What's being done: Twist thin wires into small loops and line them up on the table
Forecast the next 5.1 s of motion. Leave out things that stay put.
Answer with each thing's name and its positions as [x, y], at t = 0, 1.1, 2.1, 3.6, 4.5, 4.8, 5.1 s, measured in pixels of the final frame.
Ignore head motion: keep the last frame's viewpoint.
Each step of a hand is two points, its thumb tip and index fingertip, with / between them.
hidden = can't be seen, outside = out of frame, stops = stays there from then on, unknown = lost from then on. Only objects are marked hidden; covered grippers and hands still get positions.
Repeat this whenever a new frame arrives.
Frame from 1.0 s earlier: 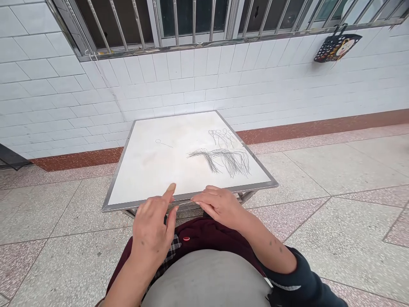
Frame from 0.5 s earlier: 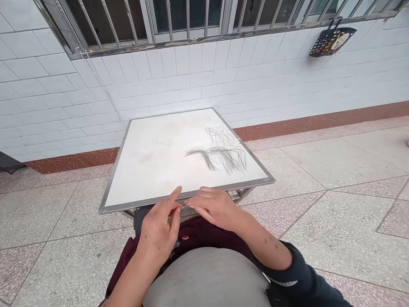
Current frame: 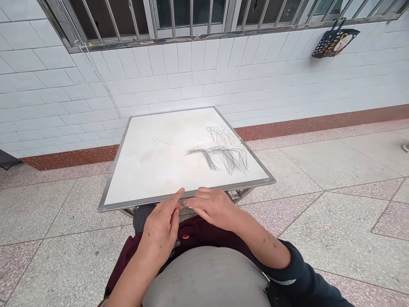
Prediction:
thin metal wire: [182, 205] [180, 202] [185, 203] [185, 201] [182, 198] [186, 194] [187, 193]
left hand: [176, 211]/[183, 191] [155, 212]/[158, 192] [177, 209]/[182, 188] [178, 207]/[183, 188] [160, 201]/[161, 177] [181, 195]/[184, 177] [181, 194]/[182, 175]
right hand: [194, 205]/[186, 208] [201, 200]/[193, 202] [190, 207]/[187, 209] [192, 204]/[189, 207] [197, 196]/[192, 199] [192, 199]/[187, 199] [193, 196]/[189, 198]

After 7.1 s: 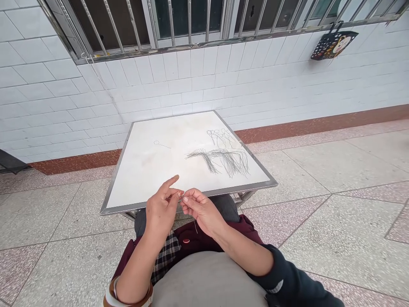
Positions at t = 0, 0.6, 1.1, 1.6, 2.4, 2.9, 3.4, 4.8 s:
thin metal wire: [183, 198] [174, 214] [178, 197] [184, 196] [187, 203] [189, 198] [196, 180] hidden
left hand: [179, 193]/[178, 178] [164, 190]/[162, 178] [169, 193]/[167, 177] [166, 197]/[166, 184] [172, 208]/[175, 193] [167, 208]/[170, 193] [158, 191]/[157, 182] [157, 186]/[156, 184]
right hand: [185, 199]/[186, 200] [178, 218]/[180, 223] [179, 200]/[177, 192] [184, 192]/[184, 194] [188, 202]/[184, 202] [190, 198]/[189, 200] [198, 182]/[196, 183] [179, 148]/[180, 148]

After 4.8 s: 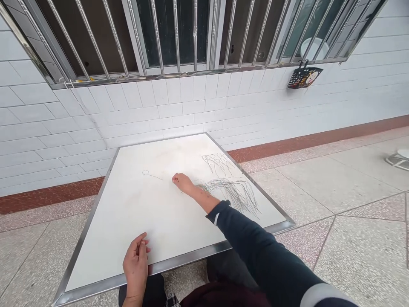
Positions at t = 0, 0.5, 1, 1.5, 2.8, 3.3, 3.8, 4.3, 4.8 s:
thin metal wire: [151, 175] [159, 184] [164, 262] [162, 280] [180, 275] [187, 303] outside outside outside
left hand: [145, 241]/[145, 235] [146, 242]/[147, 236] [148, 234]/[144, 222] [158, 268]/[148, 248] [177, 304]/[174, 265] outside/[181, 279] outside outside/[166, 278] outside/[182, 305]
right hand: [173, 181]/[174, 179] [156, 184]/[157, 184] [171, 260]/[173, 262] [176, 279]/[173, 282] [194, 268]/[187, 266] [196, 288]/[186, 292] [197, 300]/outside [198, 291]/[189, 294] [204, 297]/[193, 299]

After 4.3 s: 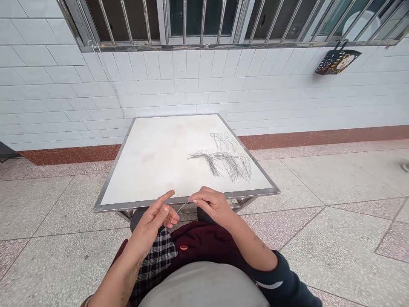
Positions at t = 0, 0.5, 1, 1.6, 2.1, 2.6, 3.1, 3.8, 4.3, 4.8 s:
thin metal wire: [187, 203] [188, 207] [187, 221] [186, 218] [184, 204] [182, 206] [180, 204] [176, 207] [179, 208] [178, 212]
left hand: [169, 206]/[173, 193] [178, 221]/[183, 206] [175, 237]/[181, 212] [178, 228]/[184, 209] [171, 214]/[175, 199] [178, 207]/[182, 192] [177, 204]/[180, 189] [173, 206]/[174, 189] [173, 209]/[178, 193] [172, 210]/[177, 195]
right hand: [195, 200]/[188, 202] [198, 203]/[191, 204] [198, 211]/[190, 217] [195, 211]/[187, 216] [190, 209]/[186, 203] [187, 210]/[182, 209] [185, 210]/[181, 210] [182, 214]/[177, 214] [182, 212]/[178, 217] [182, 215]/[179, 219]

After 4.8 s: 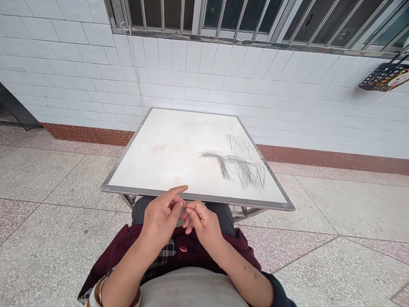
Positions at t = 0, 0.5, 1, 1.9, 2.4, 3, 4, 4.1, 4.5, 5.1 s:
thin metal wire: [185, 206] [180, 207] [176, 205] [174, 208] [189, 193] [219, 163] [210, 159] stops
left hand: [179, 202]/[186, 188] [176, 201]/[182, 187] [166, 193]/[167, 180] [164, 194]/[162, 177] [158, 190]/[157, 178] [176, 198]/[179, 196] [165, 175]/[166, 173] stops
right hand: [188, 209]/[184, 213] [186, 213]/[180, 212] [186, 218]/[180, 219] [182, 217]/[179, 214] [195, 209]/[193, 212] [219, 175]/[216, 177] [229, 153]/[227, 155] [230, 148]/[231, 149] unknown

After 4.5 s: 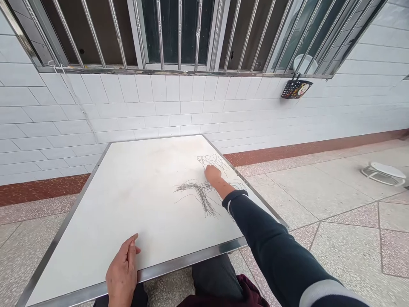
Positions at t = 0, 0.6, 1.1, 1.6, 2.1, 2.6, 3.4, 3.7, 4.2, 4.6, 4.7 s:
thin metal wire: hidden [192, 170] [186, 163] [167, 241] [174, 262] [185, 270] [186, 278] outside outside [188, 298] [187, 301]
left hand: [133, 245]/[135, 238] [133, 247]/[136, 238] [133, 244]/[137, 237] [156, 239]/[152, 222] [166, 271]/[157, 246] [168, 289]/[162, 251] outside/[179, 268] outside/[180, 284] outside outside/[170, 271] outside/[179, 273]

